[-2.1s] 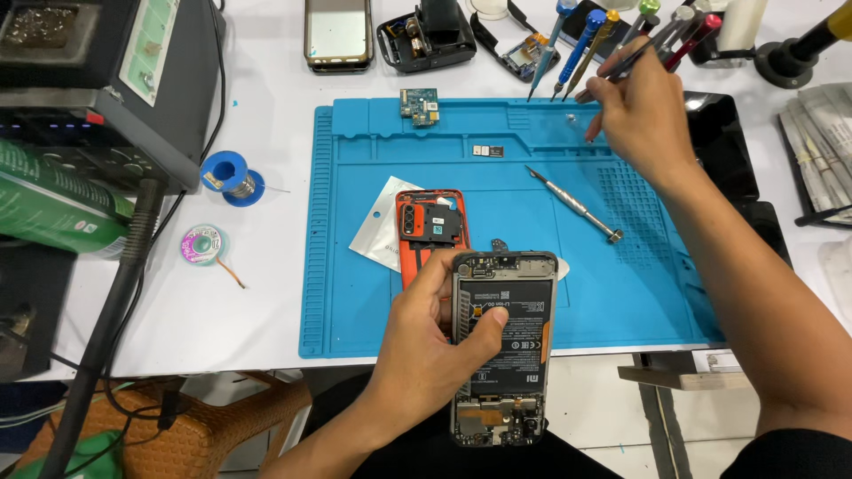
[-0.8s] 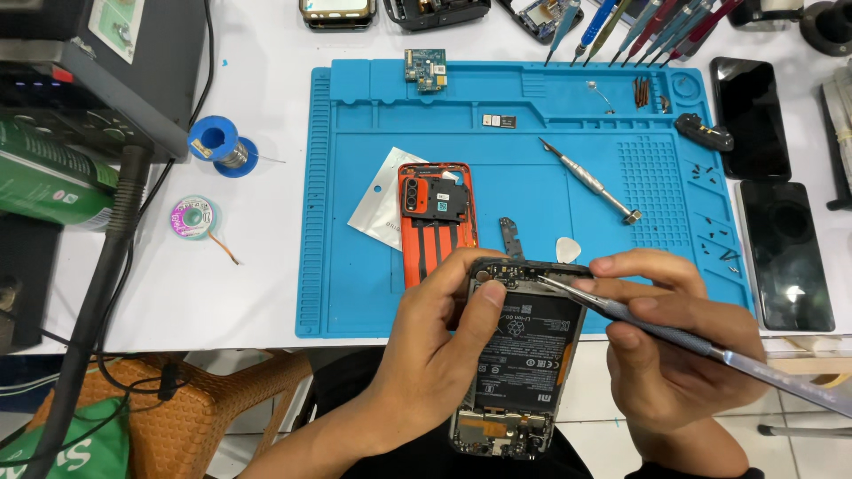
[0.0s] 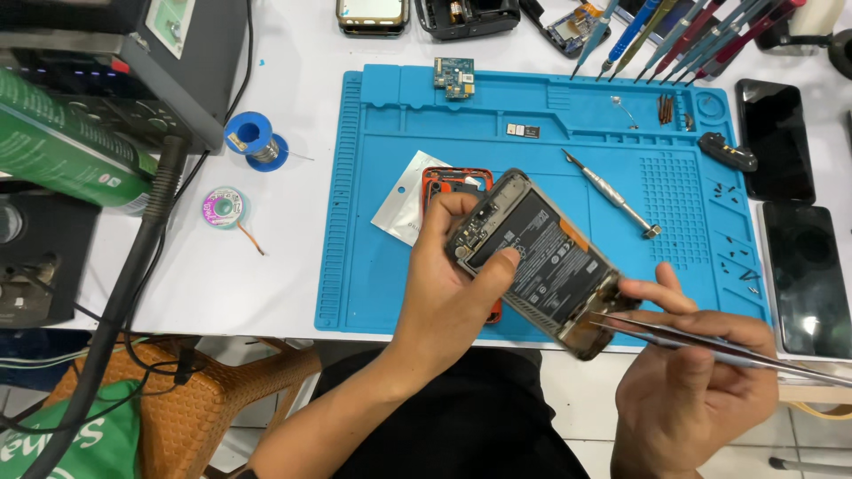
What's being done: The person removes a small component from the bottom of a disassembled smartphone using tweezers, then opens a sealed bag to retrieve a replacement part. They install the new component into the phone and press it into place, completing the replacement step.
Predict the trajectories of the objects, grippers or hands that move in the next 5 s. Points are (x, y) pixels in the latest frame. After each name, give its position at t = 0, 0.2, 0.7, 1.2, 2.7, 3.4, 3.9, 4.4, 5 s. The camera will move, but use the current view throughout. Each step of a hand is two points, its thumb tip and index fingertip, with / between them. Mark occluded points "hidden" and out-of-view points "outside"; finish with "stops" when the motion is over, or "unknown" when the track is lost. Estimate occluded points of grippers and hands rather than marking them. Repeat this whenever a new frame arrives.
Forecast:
opened smartphone with exposed battery: (543, 263) (562, 231) (584, 246) (516, 180) (528, 185) (533, 191) (537, 191) stops
blue-grey metal tweezers: (726, 351) (691, 335) (719, 227) (706, 325) (686, 372) (689, 321) (697, 317) (708, 344) (692, 351)
small black charging board: (477, 222) (463, 238) (525, 341) (520, 299) (520, 307) (523, 306) (526, 311) stops
left hand: (510, 253)/(489, 220) (506, 242)/(498, 202) (550, 287)/(558, 271) (510, 234)/(510, 190) (516, 248)/(506, 218) (519, 246)/(514, 211) (522, 248)/(519, 208) (522, 251)/(518, 208) (524, 254)/(520, 222)
right hand: (695, 342)/(688, 323) (678, 339)/(661, 315) (688, 219)/(685, 207) (645, 322)/(645, 304) (588, 349)/(594, 329) (610, 321)/(616, 306) (618, 324)/(614, 303) (626, 339)/(633, 325) (598, 338)/(611, 322)

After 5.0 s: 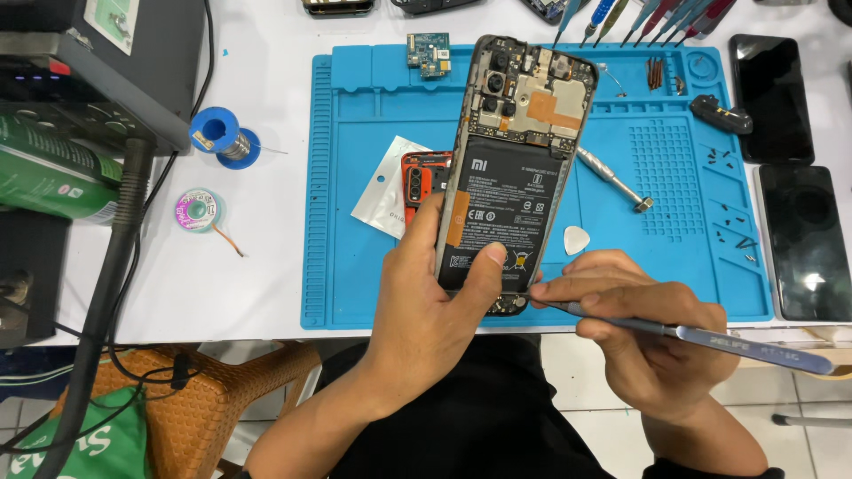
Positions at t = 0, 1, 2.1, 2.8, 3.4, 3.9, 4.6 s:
opened smartphone with exposed battery: (514, 176) (515, 178) (499, 170) stops
blue-grey metal tweezers: (679, 334) (674, 309) (698, 272) (643, 272) (643, 273) (659, 277) (678, 293)
left hand: (499, 243)/(495, 209) (498, 239)/(495, 206) (490, 233)/(487, 187) (484, 240)/(474, 186) (484, 242)/(475, 197) (523, 281)/(488, 195) (502, 261)/(480, 176)
right hand: (582, 325)/(595, 308) (585, 315)/(598, 298) (649, 284)/(635, 264) (606, 284)/(591, 271) (611, 282)/(596, 272) (625, 281)/(608, 270) (626, 300)/(614, 284)

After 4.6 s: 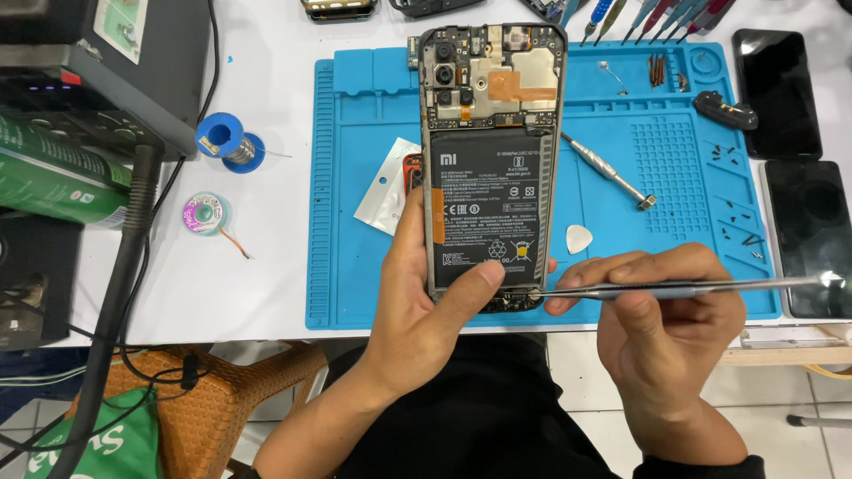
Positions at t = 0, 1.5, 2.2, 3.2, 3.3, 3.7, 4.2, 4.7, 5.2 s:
opened smartphone with exposed battery: (491, 169) (464, 159) (415, 162) (390, 181) (421, 194) (495, 210) (492, 208) (490, 215) (486, 213)
blue-grey metal tweezers: (679, 289) (698, 272) (662, 208) (660, 205) (628, 215) (620, 227) (620, 215) (631, 235) (631, 235)
small black charging board: (513, 299) (535, 286) (537, 201) (545, 194) stops
left hand: (500, 258)/(479, 173) (459, 231)/(442, 159) (424, 226)/(415, 178) (384, 229)/(385, 182) (410, 242)/(412, 186) (500, 251)/(499, 217) (491, 242)/(476, 216) (483, 247)/(442, 240) (383, 204)/(362, 187)
right hand: (627, 296)/(615, 280) (651, 256)/(639, 257) (599, 182)/(611, 198) (642, 236)/(656, 216) (628, 244)/(643, 251) (610, 241)/(646, 240) (603, 240)/(622, 244) (488, 307)/(519, 256) (503, 291)/(531, 257)

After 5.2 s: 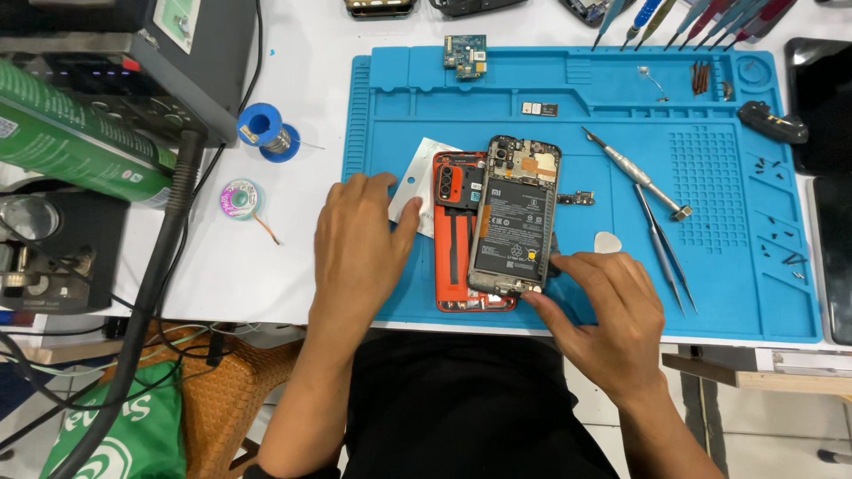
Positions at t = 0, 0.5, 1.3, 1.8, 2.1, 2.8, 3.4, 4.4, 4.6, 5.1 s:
silver anti-static bag with yellow label: (417, 186) (380, 158) (536, 225) (546, 351) (535, 340) (492, 301) (486, 301) (509, 318) (529, 316) (498, 307)
black oblong plastic piece: (772, 122) (772, 122) (772, 122) (772, 122) (772, 122) (772, 122) (812, 79) (778, 122) stops
left hand: (413, 200)/(393, 182) (342, 166)/(343, 178) (496, 233)/(466, 162) (561, 323)/(545, 323) (533, 323)/(529, 315) (489, 275)/(488, 270) (478, 273)/(475, 266) (508, 296)/(501, 287) (518, 292)/(510, 289) (503, 298)/(488, 291)
right hand: (527, 294)/(558, 262) (535, 283)/(559, 263) (557, 273)/(568, 296) (562, 327)/(565, 335) (735, 309)/(726, 294) (778, 238)/(765, 229) (816, 96)/(804, 70) (620, 302)/(596, 275) (562, 318)/(556, 303) (578, 317)/(569, 304)

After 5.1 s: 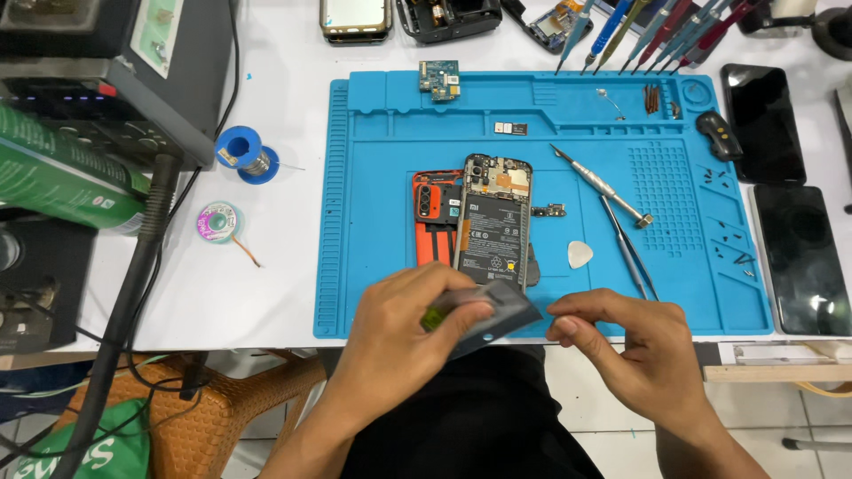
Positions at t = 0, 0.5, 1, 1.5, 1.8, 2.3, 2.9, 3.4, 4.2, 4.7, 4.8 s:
silver anti-static bag with yellow label: (486, 317) (481, 296) (516, 311) (537, 338) (537, 342) (537, 362) (537, 385) (499, 334) (499, 371) (496, 385) (497, 385)
left hand: (491, 308)/(475, 302) (485, 282)/(469, 278) (524, 288)/(507, 288) (536, 304)/(524, 317) (546, 311)/(521, 324) (542, 337)/(517, 335) (539, 361)/(509, 362) (508, 312)/(477, 320) (526, 342)/(502, 342) (528, 348)/(495, 354) (527, 347)/(497, 355)
right hand: (561, 322)/(551, 310) (566, 317)/(557, 312) (574, 307)/(594, 254) (566, 305)/(558, 296) (566, 301)/(556, 305) (571, 328)/(566, 327) (549, 347)/(554, 354) (614, 265)/(647, 251) (631, 252)/(613, 235) (632, 254)/(621, 233) (633, 256)/(624, 234)

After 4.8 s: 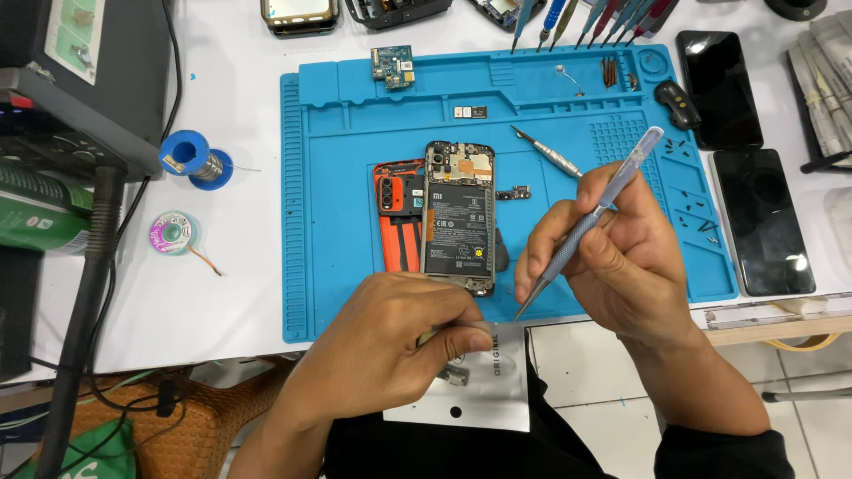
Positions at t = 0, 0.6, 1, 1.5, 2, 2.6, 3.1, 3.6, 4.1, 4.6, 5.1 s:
blue-grey metal tweezers: (591, 221) (595, 225) (603, 225) (627, 227) (646, 232) (626, 249) (573, 254) (542, 271) (551, 292) (560, 295) (570, 314)
silver anti-static bag with yellow label: (466, 375) (466, 379) (467, 382) (477, 381) (485, 375) (484, 370) (472, 384) (464, 397) (478, 432) (491, 446) (490, 430)
left hand: (493, 334)/(465, 345) (492, 333)/(473, 345) (494, 337)/(469, 346) (495, 334)/(451, 354) (515, 371)/(476, 351) (503, 344)/(466, 348) (507, 358)/(477, 359) (504, 353)/(463, 364) (514, 376)/(479, 394) (520, 389)/(484, 408) (511, 372)/(482, 395)
right hand: (590, 234)/(581, 211) (592, 242)/(582, 219) (599, 244)/(590, 220) (617, 245)/(615, 221) (633, 248)/(636, 225) (612, 265)/(615, 248) (572, 267)/(547, 269) (542, 297)/(519, 333) (562, 314)/(536, 354) (584, 297)/(557, 350) (579, 337)/(539, 365)

